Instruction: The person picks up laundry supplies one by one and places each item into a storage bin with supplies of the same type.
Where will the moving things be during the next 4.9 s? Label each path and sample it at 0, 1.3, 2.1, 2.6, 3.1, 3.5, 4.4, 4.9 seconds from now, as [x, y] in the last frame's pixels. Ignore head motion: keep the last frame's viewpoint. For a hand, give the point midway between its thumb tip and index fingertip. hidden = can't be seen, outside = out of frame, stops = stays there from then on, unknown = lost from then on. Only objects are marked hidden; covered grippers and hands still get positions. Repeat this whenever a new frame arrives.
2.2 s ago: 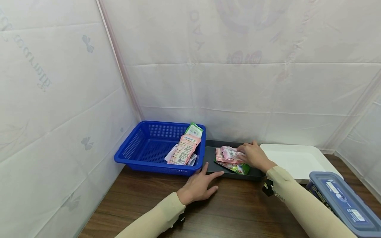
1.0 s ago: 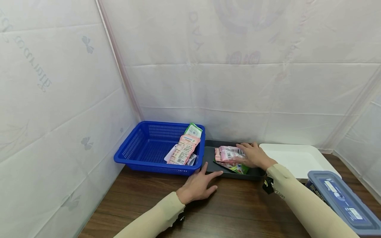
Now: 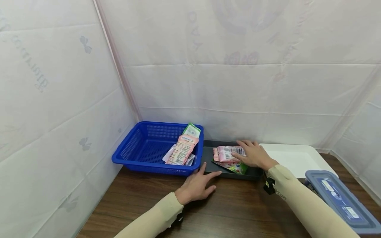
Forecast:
left hand: [214, 180] [233, 175] [255, 171] [262, 171] [266, 170] [268, 172] [265, 174] [265, 174]
right hand: [231, 148] [257, 152] [279, 163] [292, 172] [302, 177] [307, 182] [314, 186] [317, 187]

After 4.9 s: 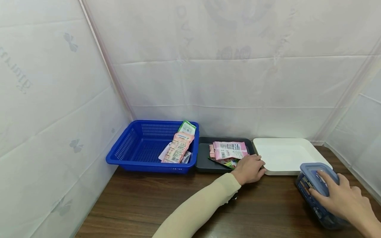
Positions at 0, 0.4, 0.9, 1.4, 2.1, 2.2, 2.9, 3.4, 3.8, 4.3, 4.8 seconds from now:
blue lidded plastic box of laundry pods: [325, 196] [325, 196] [325, 196] [325, 196] [324, 196] [325, 195] [324, 194] [325, 189] [326, 189] [327, 186] [331, 179]
right hand: [312, 180] [312, 181] [313, 182] [313, 181] [311, 182] [311, 182] [312, 180] [315, 175] [316, 174] [317, 170] [320, 163]

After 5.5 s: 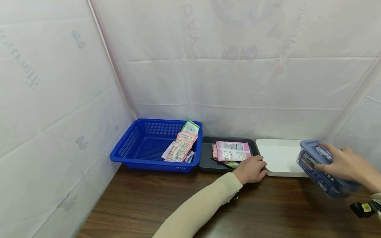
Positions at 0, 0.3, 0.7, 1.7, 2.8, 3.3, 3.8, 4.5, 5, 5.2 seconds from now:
blue lidded plastic box of laundry pods: [327, 169] [325, 166] [320, 161] [308, 151] [300, 148] [298, 148] [295, 149] stops
right hand: [315, 154] [313, 151] [309, 148] [296, 140] [289, 138] [287, 139] [285, 140] [285, 143] stops

